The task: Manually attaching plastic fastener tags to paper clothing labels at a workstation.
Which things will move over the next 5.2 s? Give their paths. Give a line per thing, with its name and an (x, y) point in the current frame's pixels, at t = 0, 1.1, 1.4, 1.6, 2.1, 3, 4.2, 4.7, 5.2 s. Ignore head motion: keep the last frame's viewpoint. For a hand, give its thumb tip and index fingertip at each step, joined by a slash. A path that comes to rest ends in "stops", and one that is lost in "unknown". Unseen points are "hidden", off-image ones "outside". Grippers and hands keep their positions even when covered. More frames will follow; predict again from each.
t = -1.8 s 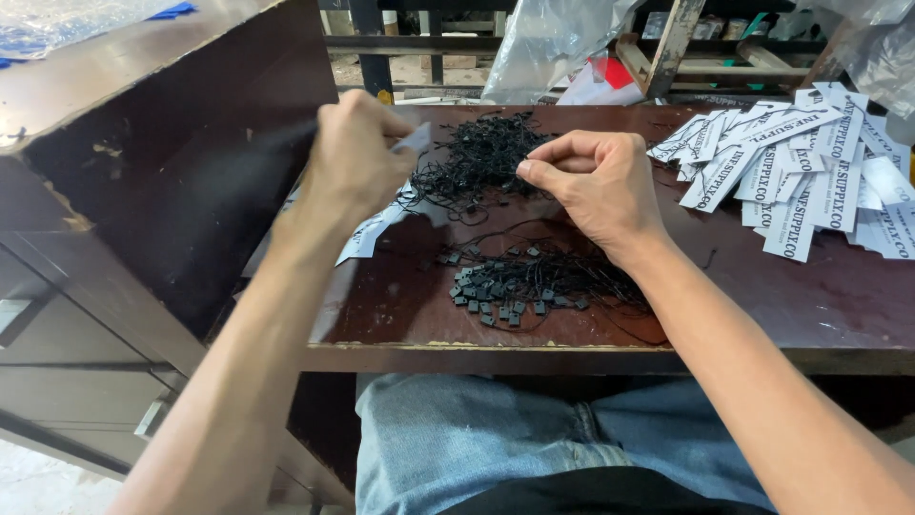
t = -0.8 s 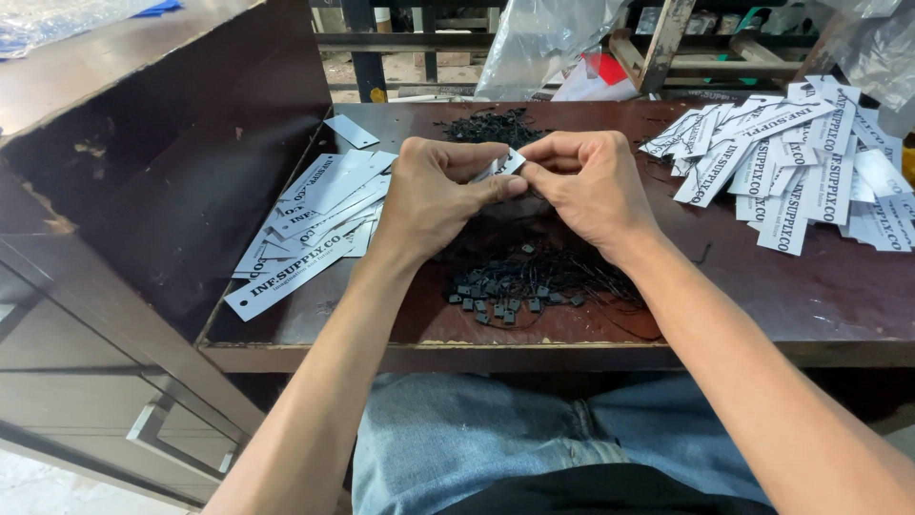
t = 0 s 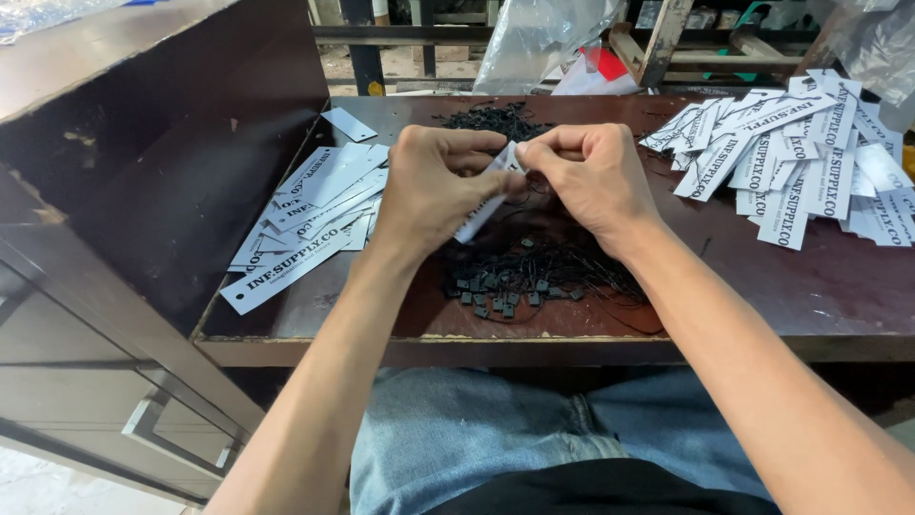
white printed paper label: (489, 193) (441, 149) (425, 141) (414, 133) (416, 126) (527, 93) hidden hidden hidden
black string fastener: (520, 154) (488, 116) (483, 110) (478, 107) (404, 113) hidden hidden hidden hidden
left hand: (524, 184)/(511, 140) (438, 118)/(426, 111) (419, 110)/(408, 106) (404, 105)/(394, 102) (391, 112)/(383, 111) (436, 115)/(429, 115) (403, 137)/(417, 150) (358, 147)/(371, 141) (357, 153)/(369, 148)
right hand: (521, 149)/(508, 154) (538, 122)/(530, 128) (548, 116)/(539, 123) (562, 116)/(554, 121) (553, 146)/(546, 148) (558, 144)/(552, 141) (607, 132)/(605, 131) (465, 175)/(452, 167) (476, 169)/(471, 175)

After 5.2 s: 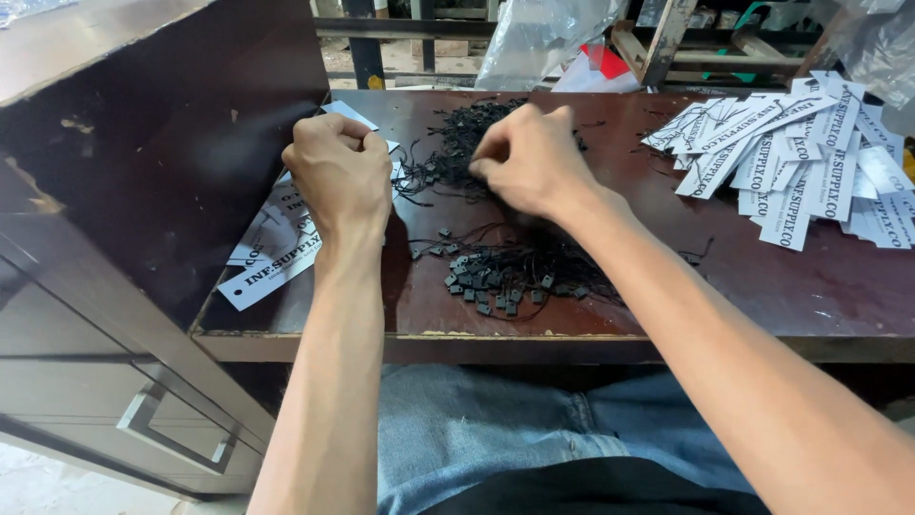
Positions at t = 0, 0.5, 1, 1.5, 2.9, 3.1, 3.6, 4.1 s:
black string fastener: hidden (415, 194) (494, 145) hidden hidden hidden hidden hidden
left hand: (362, 147)/(374, 142) (356, 146)/(376, 150) (327, 139)/(332, 120) (364, 148)/(359, 141) (529, 130)/(538, 107) (544, 130)/(541, 113) stops
right hand: (482, 165)/(477, 171) (409, 200)/(415, 200) (498, 129)/(493, 131) (623, 130)/(618, 108) (547, 138)/(541, 127) (546, 139)/(544, 125) (554, 133)/(560, 104) (553, 135)/(556, 103)

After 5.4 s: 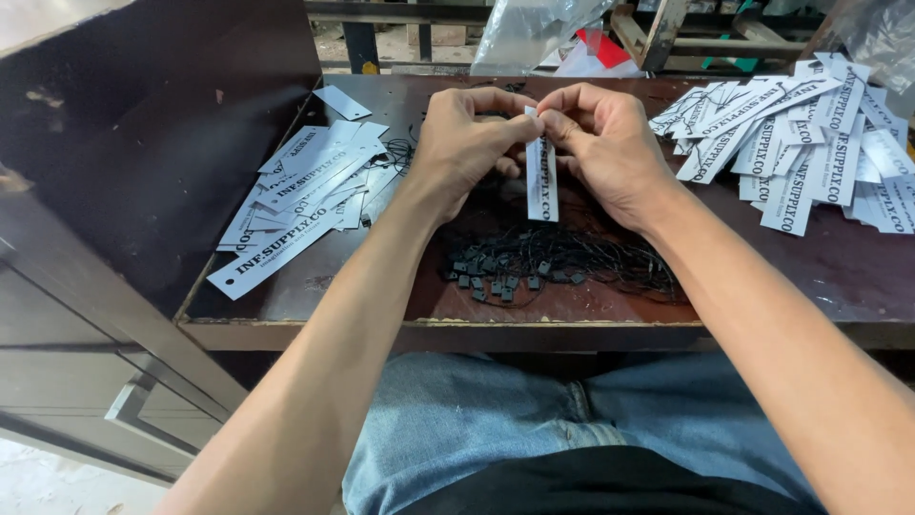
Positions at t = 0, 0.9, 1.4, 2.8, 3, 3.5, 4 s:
white printed paper label: (540, 164) (508, 116) (497, 93) (502, 94) (498, 102) (614, 37) (670, 47)
black string fastener: (540, 126) (520, 98) (522, 84) (496, 105) (496, 107) hidden hidden
left hand: (545, 125)/(541, 121) (475, 78)/(472, 82) (455, 64)/(450, 74) (459, 69)/(463, 57) (462, 68)/(465, 55) (450, 57)/(455, 53) (515, 161)/(509, 135)
right hand: (536, 116)/(535, 114) (561, 104)/(554, 83) (584, 96)/(579, 78) (542, 120)/(539, 123) (530, 142)/(536, 146) (629, 92)/(628, 85) (690, 94)/(686, 109)

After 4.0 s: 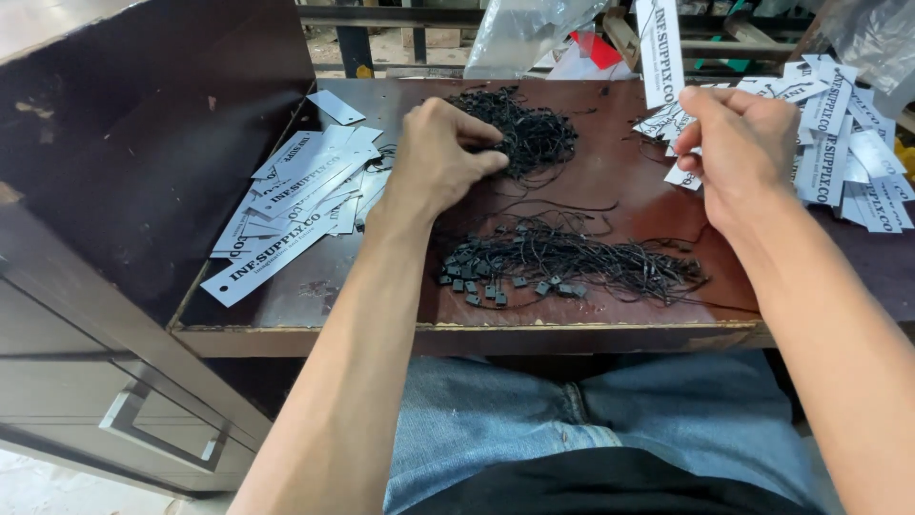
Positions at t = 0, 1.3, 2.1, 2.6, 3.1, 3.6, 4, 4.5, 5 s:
white printed paper label: (661, 49) (595, 96) (677, 47) (801, 85) (768, 93) (739, 102) (713, 110) stops
left hand: (509, 162)/(502, 137) (555, 115)/(556, 106) (592, 142)/(583, 136) (436, 96)/(444, 104) (418, 119)/(429, 123) (420, 119)/(431, 132) (428, 132)/(430, 135) (441, 127)/(448, 134) (450, 125)/(456, 133)
right hand: (680, 95)/(677, 110) (636, 125)/(627, 138) (693, 101)/(688, 99) (786, 134)/(835, 121) (792, 108)/(777, 121) (695, 105)/(698, 110) (563, 151)/(565, 138) (577, 138)/(581, 132) (566, 152)/(569, 143)

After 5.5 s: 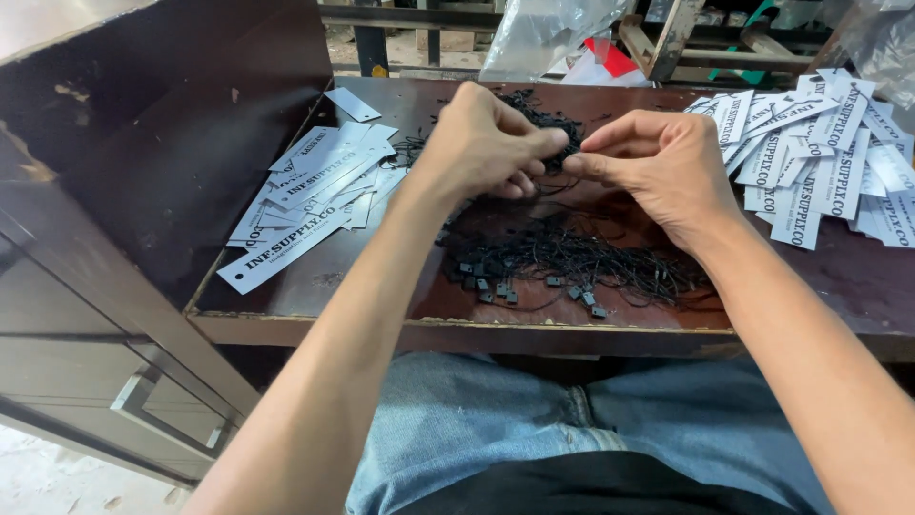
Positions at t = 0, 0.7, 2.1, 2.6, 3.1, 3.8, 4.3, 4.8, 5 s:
black string fastener: (566, 160) (563, 164) (571, 173) (589, 147) (568, 152) (574, 162) stops
left hand: (569, 137)/(554, 157) (571, 120)/(567, 120) (451, 95)/(451, 94) (595, 128)/(581, 146) (585, 143)/(570, 136) (442, 126)/(434, 115) (354, 170)/(342, 148) (315, 152)/(325, 158) (319, 118)/(319, 133)
right hand: (566, 169)/(581, 149) (565, 182)/(574, 156) (572, 178)/(578, 160) (590, 143)/(572, 137) (564, 142)/(564, 139) (592, 148)/(595, 155) (577, 163)/(586, 146) stops

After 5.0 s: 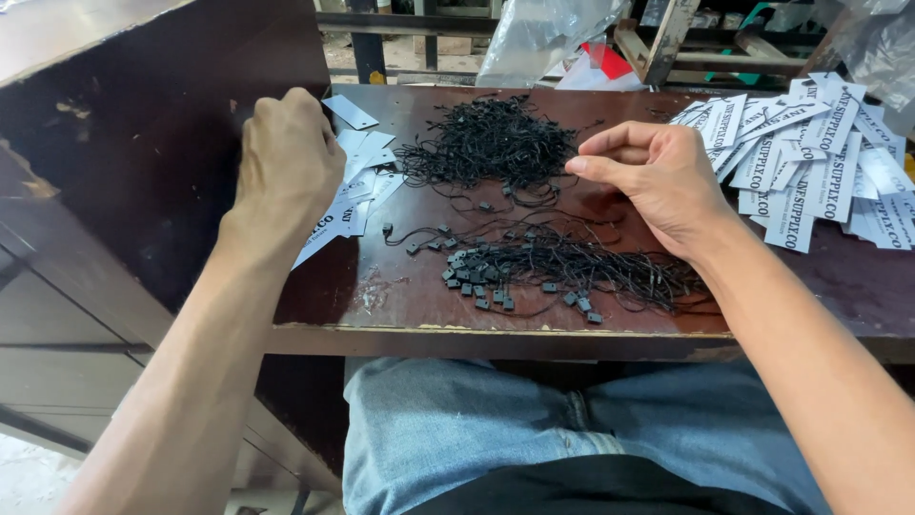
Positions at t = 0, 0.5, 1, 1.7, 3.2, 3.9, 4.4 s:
white printed paper label: hidden (387, 121) (471, 125) (554, 166) (542, 193) (532, 178) (572, 205)
black string fastener: (566, 167) (568, 168) (566, 166) (583, 171) (577, 174) (565, 148) (562, 156)
left hand: (316, 128)/(316, 142) (374, 100)/(358, 149) (475, 136)/(476, 104) (531, 171)/(552, 152) (562, 159)/(576, 148) (536, 139)/(547, 125) (552, 150)/(566, 140)
right hand: (572, 172)/(579, 155) (572, 171)/(580, 154) (572, 170)/(579, 155) (579, 160)/(577, 137) (558, 168)/(565, 142) (564, 145)/(569, 144) (550, 162)/(559, 143)

